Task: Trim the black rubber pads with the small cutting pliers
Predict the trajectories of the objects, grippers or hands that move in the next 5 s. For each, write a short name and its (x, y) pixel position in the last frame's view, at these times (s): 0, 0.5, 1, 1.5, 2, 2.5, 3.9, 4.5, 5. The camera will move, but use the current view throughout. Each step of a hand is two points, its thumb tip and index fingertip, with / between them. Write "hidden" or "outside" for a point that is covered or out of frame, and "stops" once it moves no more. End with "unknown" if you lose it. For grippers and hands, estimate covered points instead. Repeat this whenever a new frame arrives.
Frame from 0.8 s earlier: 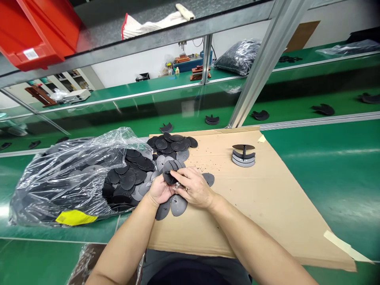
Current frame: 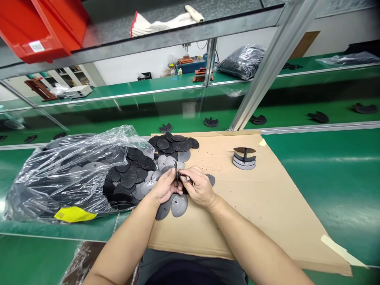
small cutting pliers: (188, 179) (192, 175) (203, 165) (215, 159) (208, 160) (205, 160) (205, 162) (202, 168) (198, 169)
black oval pad assembly: (176, 173) (171, 168) (170, 168) (154, 146) (140, 127) stops
curved black rubber piece: (166, 127) (166, 127) (166, 127) (166, 127) (166, 127) (179, 118) hidden (182, 169) (162, 163)
left hand: (176, 169)/(181, 175) (174, 169)/(166, 163) (172, 170)/(171, 168) (153, 125)/(155, 119) (166, 132)/(161, 128) (165, 127)/(166, 126) (185, 137)/(178, 134) (178, 170)/(178, 162) (177, 166)/(174, 165)
right hand: (184, 178)/(177, 172) (186, 173)/(182, 168) (196, 162)/(195, 159) (208, 152)/(212, 150) (201, 154)/(205, 151) (199, 156)/(203, 148) (199, 158)/(200, 151) (192, 168)/(193, 170) (187, 172)/(191, 158)

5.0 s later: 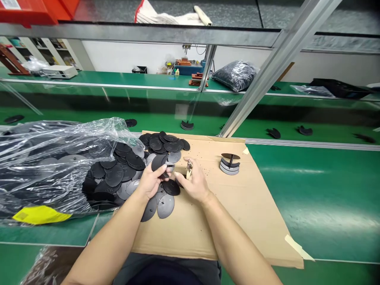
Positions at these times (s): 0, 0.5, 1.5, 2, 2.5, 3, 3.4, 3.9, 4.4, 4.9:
small cutting pliers: (189, 170) (180, 174) (182, 170) (174, 177) (172, 179) (175, 176) (194, 174) (183, 172) (186, 178) (189, 171)
curved black rubber piece: (159, 162) (160, 162) (161, 159) (160, 170) (161, 172) (162, 169) (162, 162) (160, 160) (167, 167) (165, 166)
black oval rubber pad: (185, 184) (185, 184) (185, 184) (185, 184) (185, 184) (185, 184) (185, 184) (182, 182) (174, 171) (176, 170)
left hand: (168, 166)/(165, 164) (162, 161)/(162, 164) (160, 160)/(158, 160) (162, 163)/(164, 159) (165, 165)/(166, 162) (164, 163)/(165, 159) (163, 163)/(160, 157) (164, 163)/(163, 163) (173, 174)/(171, 168) (173, 170)/(169, 163)
right hand: (178, 173)/(183, 159) (177, 175)/(174, 162) (181, 173)/(178, 159) (175, 180)/(170, 166) (174, 184)/(166, 171) (179, 179)/(171, 169) (192, 183)/(191, 176) (188, 177)/(182, 173) (180, 177)/(178, 172) (180, 170)/(182, 171)

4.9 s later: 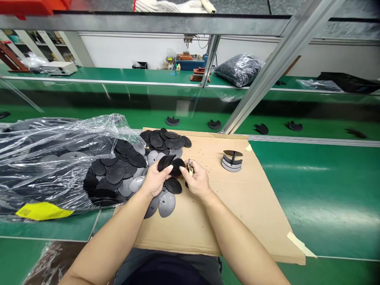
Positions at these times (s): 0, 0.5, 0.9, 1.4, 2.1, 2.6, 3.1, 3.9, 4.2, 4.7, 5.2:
small cutting pliers: (191, 168) (188, 167) (190, 169) (187, 175) (188, 174) (201, 163) (196, 158) (203, 155) (186, 167) (181, 170) (178, 169)
curved black rubber piece: (166, 163) (169, 166) (173, 169) (174, 167) (177, 169) (170, 146) (138, 116) stops
curved black rubber piece: (172, 122) (172, 122) (172, 122) (172, 122) (172, 122) (172, 122) (172, 122) (173, 124) (164, 161) (160, 165) (160, 166)
black oval rubber pad: (178, 167) (175, 166) (175, 169) (176, 167) (177, 169) (170, 147) (138, 116) stops
left hand: (174, 167)/(170, 160) (174, 169)/(172, 163) (177, 173)/(174, 169) (173, 167)/(174, 161) (173, 166)/(177, 168) (171, 145)/(165, 139) (159, 120)/(154, 114) (167, 117)/(166, 115) (165, 157)/(162, 151) (162, 162)/(161, 152) (163, 162)/(161, 153)
right hand: (181, 167)/(183, 168) (179, 169)/(180, 165) (178, 171)/(182, 170) (180, 173)/(176, 170) (179, 172)/(177, 170) (192, 159)/(203, 150) (191, 156)/(197, 148) (200, 156)/(199, 145) (182, 170)/(181, 156) (178, 173)/(176, 162) (182, 172)/(176, 167)

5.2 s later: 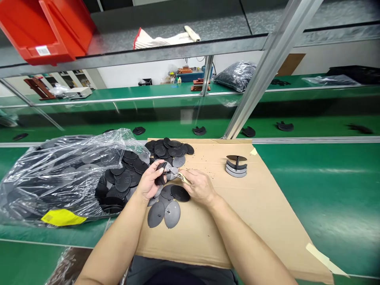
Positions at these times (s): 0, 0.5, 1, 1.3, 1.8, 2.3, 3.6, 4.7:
small cutting pliers: (180, 177) (184, 176) (178, 182) (177, 183) (178, 183) (181, 179) (198, 171) (195, 174)
curved black rubber piece: (161, 173) (162, 168) (161, 175) (164, 176) (165, 177) (160, 175) (168, 171) (173, 175)
black oval rubber pad: (180, 193) (180, 193) (180, 193) (180, 193) (180, 193) (180, 193) (180, 172) (175, 175)
left hand: (165, 170)/(163, 161) (161, 166)/(159, 159) (164, 166)/(165, 165) (167, 167)/(167, 166) (169, 168)/(169, 168) (164, 166)/(167, 166) (176, 177)/(173, 173) (178, 176)/(177, 170)
right hand: (184, 179)/(178, 174) (183, 178)/(179, 170) (178, 185)/(174, 176) (177, 187)/(173, 177) (182, 186)/(176, 180) (181, 184)/(177, 180) (186, 173)/(191, 167) (186, 173)/(187, 171)

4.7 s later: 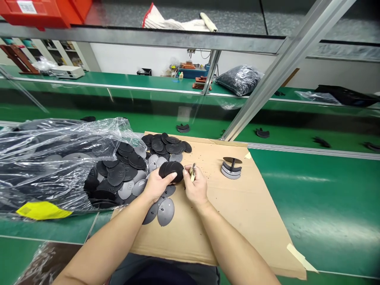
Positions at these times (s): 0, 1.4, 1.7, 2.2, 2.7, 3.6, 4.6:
small cutting pliers: (193, 173) (185, 180) (185, 182) (184, 182) (207, 166) (202, 163) (181, 174)
curved black rubber piece: (170, 172) (173, 173) (173, 174) (173, 174) (155, 126) (141, 123) (141, 123)
curved black rubber piece: (183, 128) (183, 128) (183, 128) (183, 128) (183, 128) (189, 116) (169, 175)
black oval rubber pad: (173, 172) (174, 173) (174, 174) (174, 174) (155, 126) (141, 123) (141, 123)
left hand: (176, 174)/(175, 167) (172, 172)/(175, 169) (172, 171)/(175, 170) (173, 172)/(175, 174) (156, 128)/(153, 123) (176, 125)/(174, 119) (163, 166)/(164, 166)
right hand: (185, 171)/(185, 169) (178, 178)/(176, 175) (178, 180)/(174, 176) (178, 180)/(174, 176) (200, 160)/(203, 159) (195, 161)/(199, 159) (179, 178)/(177, 165)

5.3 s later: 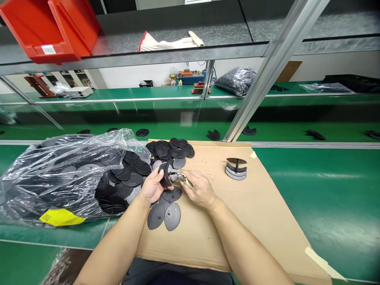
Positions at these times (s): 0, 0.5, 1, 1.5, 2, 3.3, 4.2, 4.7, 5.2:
small cutting pliers: (183, 179) (186, 177) (182, 181) (179, 184) (178, 186) (192, 176) stops
curved black rubber piece: (164, 175) (163, 167) (165, 171) (166, 177) (168, 179) (163, 167) (169, 175) (171, 176) (173, 177)
black oval rubber pad: (204, 188) (204, 188) (204, 188) (204, 188) (204, 188) (193, 193) (177, 175) stops
left hand: (165, 170)/(166, 170) (165, 170)/(162, 165) (165, 171)/(164, 165) (167, 172)/(167, 167) (168, 173)/(170, 169) (168, 171)/(166, 167) (177, 179)/(175, 172) (177, 178)/(176, 173) (178, 181)/(177, 175)
right hand: (183, 182)/(178, 172) (186, 180)/(180, 172) (181, 184)/(176, 175) (179, 189)/(173, 178) (181, 189)/(173, 181) (183, 183)/(183, 177) (183, 177)/(186, 179) (182, 178)/(183, 178) (179, 180)/(186, 184)

